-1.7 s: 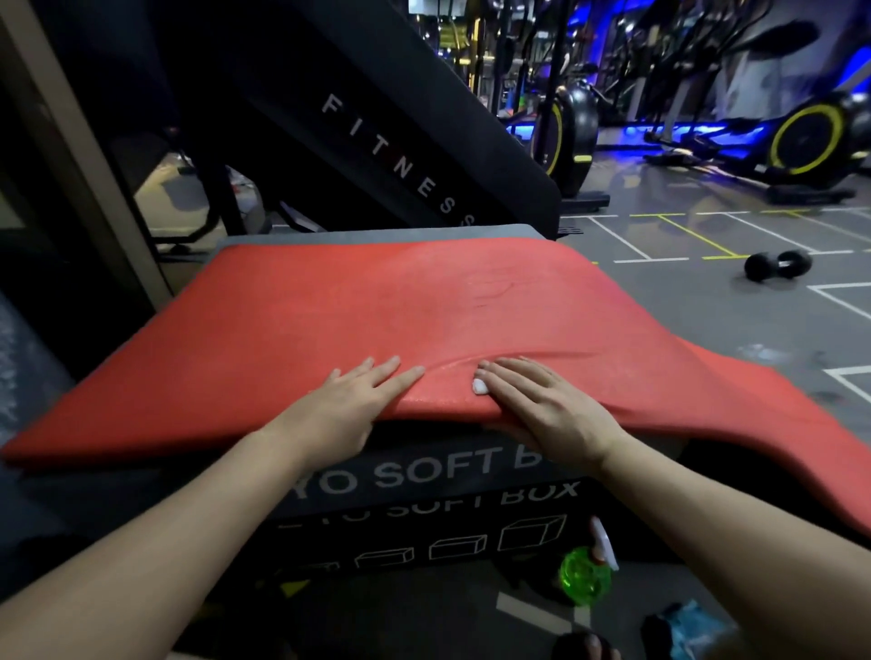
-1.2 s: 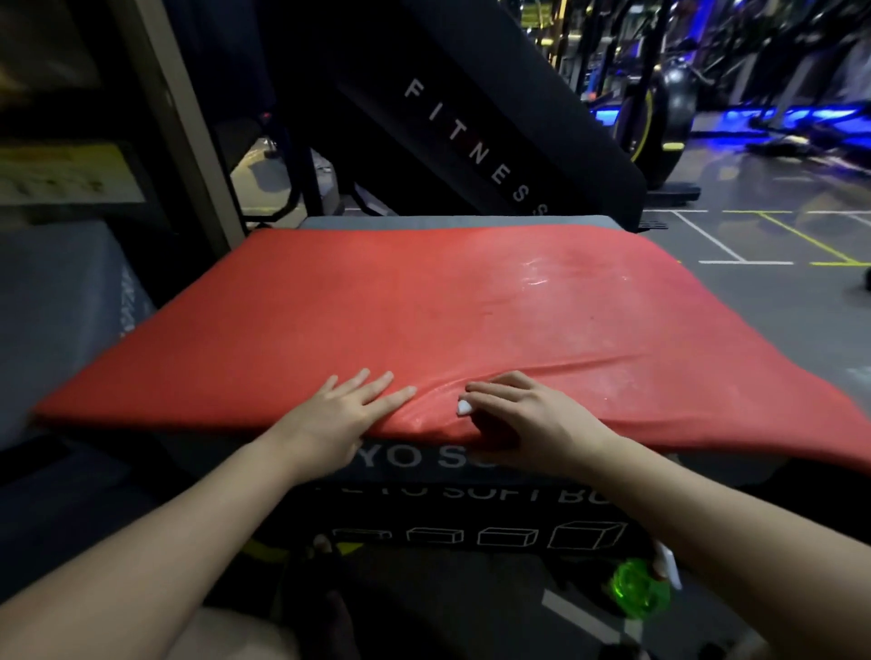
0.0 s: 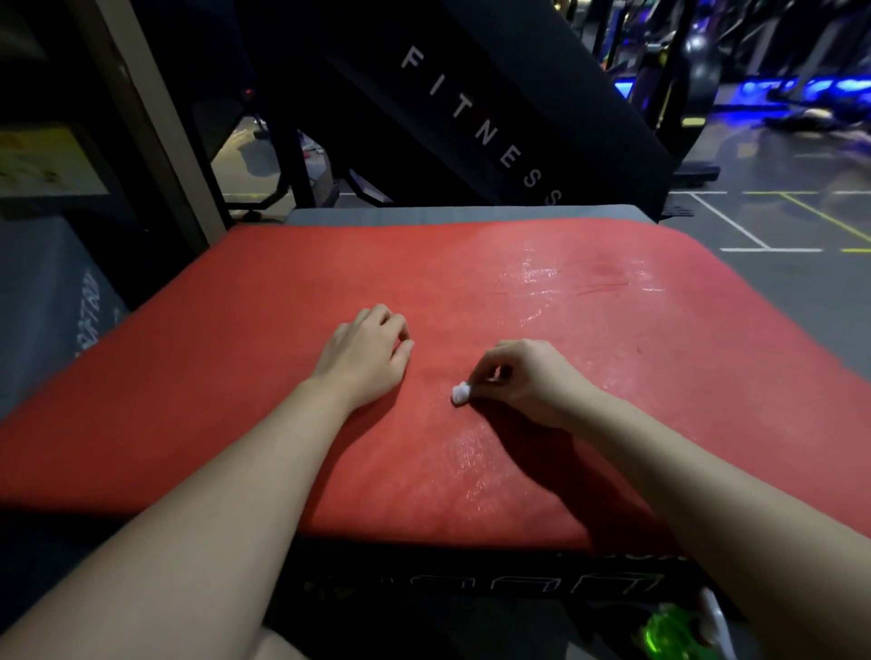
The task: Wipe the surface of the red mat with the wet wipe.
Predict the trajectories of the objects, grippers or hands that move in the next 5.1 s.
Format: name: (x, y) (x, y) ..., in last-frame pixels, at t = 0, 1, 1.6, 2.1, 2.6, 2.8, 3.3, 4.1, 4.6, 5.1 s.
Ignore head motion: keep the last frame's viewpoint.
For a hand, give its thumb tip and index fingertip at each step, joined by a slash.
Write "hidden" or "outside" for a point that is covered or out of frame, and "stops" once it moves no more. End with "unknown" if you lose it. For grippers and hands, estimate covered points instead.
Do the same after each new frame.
white wet wipe: (463, 393) (459, 291) (459, 247) (463, 243) (479, 248) (479, 239) (475, 270) (468, 287) (479, 347) (475, 410)
left hand: (410, 342)/(402, 339) (418, 321)/(411, 296) (420, 318)/(419, 288) (420, 318)/(420, 291) (419, 317)/(420, 291) (419, 318)/(419, 292) (420, 318)/(419, 292) (421, 318)/(417, 294) (427, 330)/(424, 307) (419, 384)/(412, 349)
right hand: (459, 396)/(473, 387) (461, 293)/(469, 289) (459, 248)/(470, 248) (460, 245)/(473, 244) (477, 250)/(486, 251) (481, 242)/(485, 240) (483, 272)/(485, 270) (481, 287)/(481, 287) (492, 347)/(490, 347) (498, 410)/(486, 407)

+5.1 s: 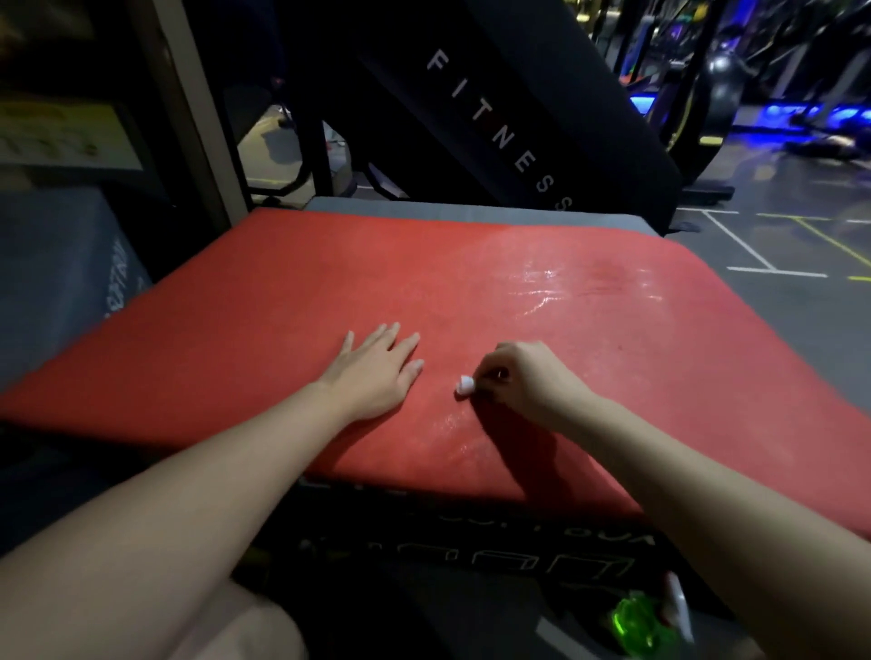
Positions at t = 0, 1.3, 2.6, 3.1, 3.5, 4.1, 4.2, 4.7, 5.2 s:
white wet wipe: (467, 385) (477, 399) (496, 357) (492, 328) (490, 306) (491, 278) (491, 288) (492, 269) (500, 244)
left hand: (419, 359)/(415, 329) (408, 375)/(400, 355) (447, 317)/(442, 290) stops
right hand: (487, 386)/(477, 383) (485, 398)/(490, 399) (508, 355)/(503, 350) (506, 328)/(500, 325) (506, 307)/(502, 305) (501, 282)/(505, 281) (505, 293)/(505, 291) (488, 269)/(511, 277) (497, 246)/(515, 255)

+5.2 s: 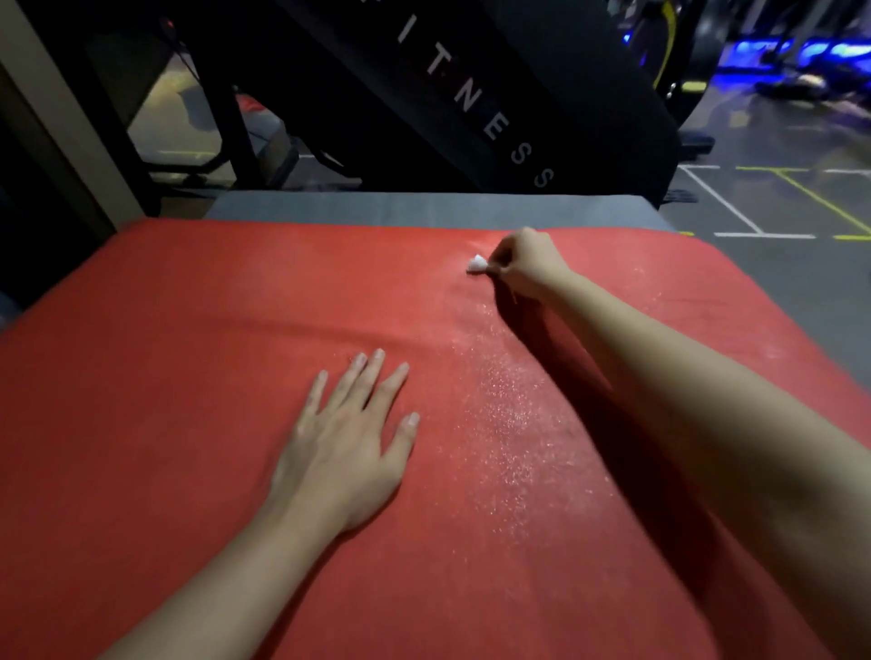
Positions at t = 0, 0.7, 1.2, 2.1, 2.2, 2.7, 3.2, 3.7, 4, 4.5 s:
white wet wipe: (479, 264) (491, 242) (493, 260) (495, 444) (496, 408) (507, 506) outside outside (552, 614) (518, 502)
left hand: (412, 414)/(403, 357) (414, 411)/(404, 352) (414, 410)/(403, 351) (414, 408)/(403, 355) (413, 407)/(402, 355) (422, 471)/(420, 409) (405, 564)/(375, 486) (395, 590)/(367, 511) (427, 539)/(396, 471) (438, 431)/(409, 373)
right hand: (475, 267)/(500, 278) (495, 243)/(507, 246) (508, 262)/(511, 264) (516, 448)/(512, 445) (508, 417)/(507, 415) (543, 513)/(523, 511) outside/(527, 657) outside (590, 623)/(575, 615) (541, 509)/(536, 503)

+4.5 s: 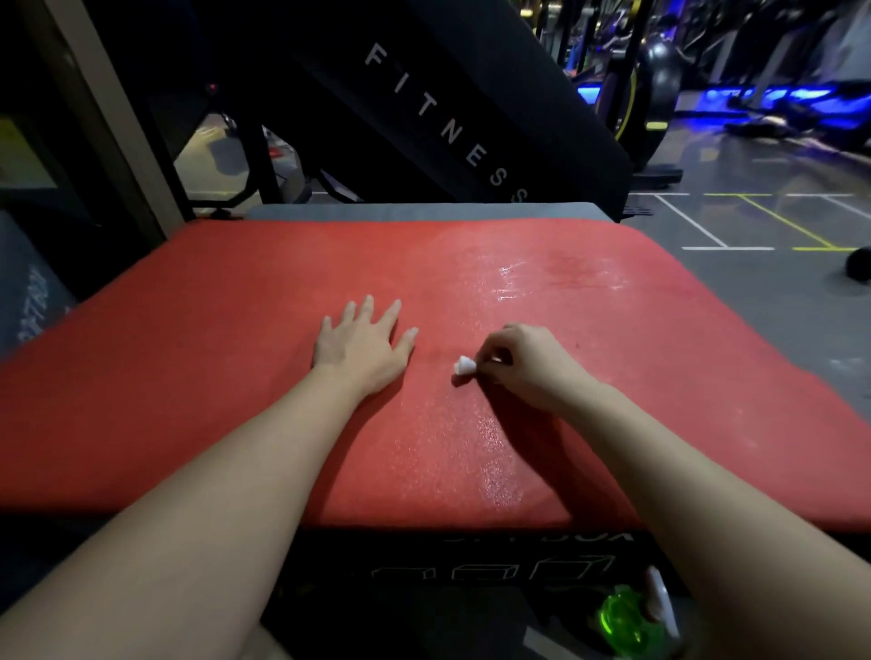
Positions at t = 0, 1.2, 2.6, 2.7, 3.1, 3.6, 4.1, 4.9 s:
white wet wipe: (465, 366) (474, 341) (467, 221) (467, 220) (477, 226) (478, 259) (471, 297) (472, 367)
left hand: (413, 329)/(395, 299) (425, 313)/(404, 286) (425, 309)/(407, 275) (426, 309)/(407, 274) (426, 307)/(408, 273) (424, 308)/(404, 276) (425, 309)/(404, 280) (414, 339)/(403, 311)
right hand: (481, 369)/(478, 367) (488, 339)/(488, 338) (471, 224)/(478, 228) (471, 223)/(479, 228) (472, 229)/(491, 232) (490, 260)/(490, 260) (486, 298)/(484, 296) (488, 364)/(485, 364)

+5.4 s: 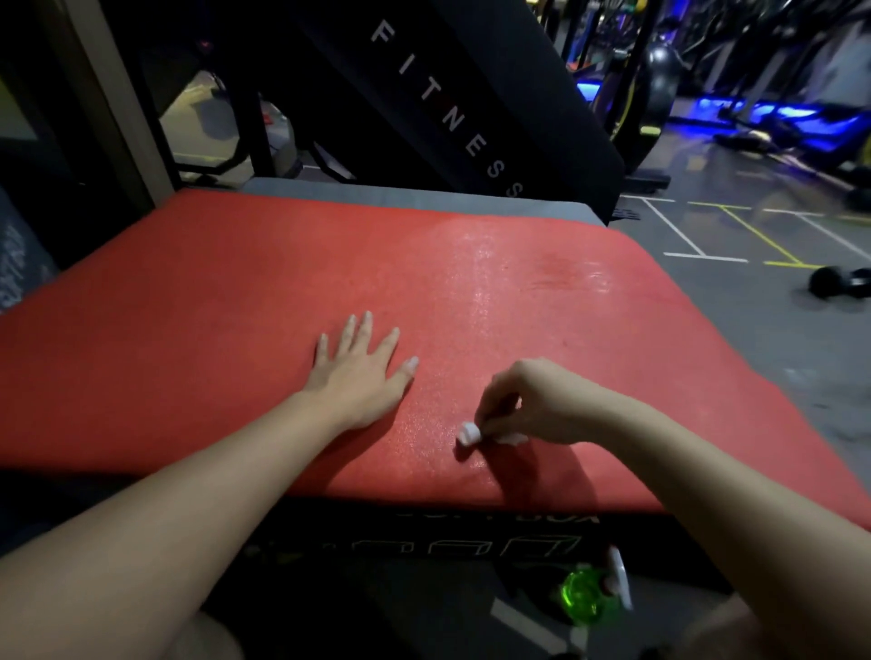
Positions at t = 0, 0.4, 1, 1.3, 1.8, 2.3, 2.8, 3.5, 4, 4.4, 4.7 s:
white wet wipe: (471, 434) (468, 469) (506, 508) (493, 381) (492, 363) (492, 340) (485, 314) (481, 258) (490, 234) (484, 226) (484, 226)
left hand: (412, 358)/(395, 324) (412, 372)/(395, 332) (412, 373)/(405, 337) (413, 374)/(407, 335) (430, 326)/(427, 301) (419, 313)/(413, 289) (431, 308)/(409, 301) (434, 303)/(422, 276) stops
right hand: (488, 432)/(479, 428) (492, 466)/(485, 460) (521, 506)/(521, 497) (507, 389)/(507, 390) (511, 369)/(508, 366) (504, 342)/(507, 339) (498, 318)/(497, 315) (499, 259)/(490, 262) (498, 237)/(499, 236) (484, 223)/(492, 227) (481, 227)/(493, 229)

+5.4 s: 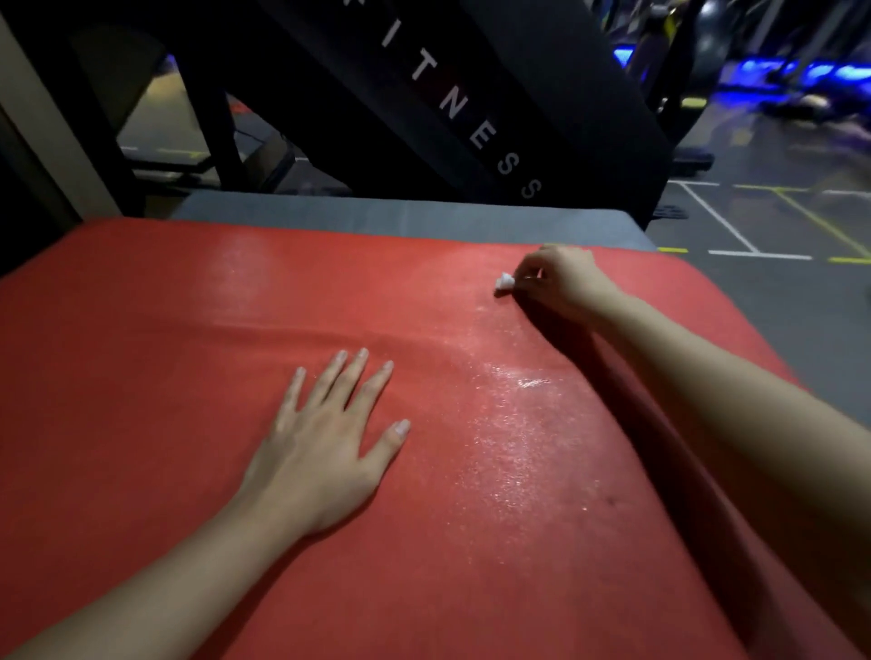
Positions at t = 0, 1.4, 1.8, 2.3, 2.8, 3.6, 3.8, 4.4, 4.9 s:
white wet wipe: (506, 283) (505, 555) (513, 582) outside outside (558, 581) (567, 640) (525, 492) (527, 453)
left hand: (401, 422)/(386, 355) (394, 417)/(377, 357) (410, 517)/(409, 441) (415, 596)/(406, 496) (416, 584)/(407, 499) (418, 454)/(406, 394) (424, 461)/(424, 402) (431, 465)/(429, 396) (433, 466)/(427, 390)
right hand: (508, 286)/(520, 288) (536, 558)/(525, 553) (555, 593)/(536, 583) outside outside (589, 589)/(578, 578) (590, 648)/(587, 629) (552, 503)/(549, 497) (550, 456)/(552, 449)

